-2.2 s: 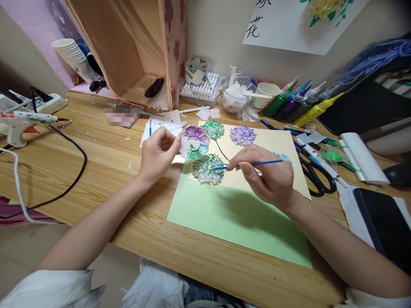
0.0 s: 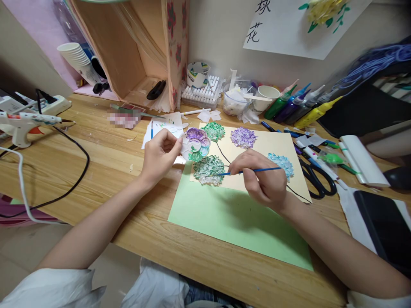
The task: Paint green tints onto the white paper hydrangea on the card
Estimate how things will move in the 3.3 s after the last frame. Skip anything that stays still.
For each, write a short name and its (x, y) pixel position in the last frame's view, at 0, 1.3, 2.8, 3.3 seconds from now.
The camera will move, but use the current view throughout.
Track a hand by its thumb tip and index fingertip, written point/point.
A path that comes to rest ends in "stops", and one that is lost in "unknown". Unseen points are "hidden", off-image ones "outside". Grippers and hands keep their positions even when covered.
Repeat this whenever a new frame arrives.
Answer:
thin blue paintbrush: (248, 171) (246, 175) (255, 168) (248, 157)
right hand: (242, 169)/(231, 177) (238, 172)/(229, 181) (246, 166)/(232, 174) (245, 157)/(230, 161)

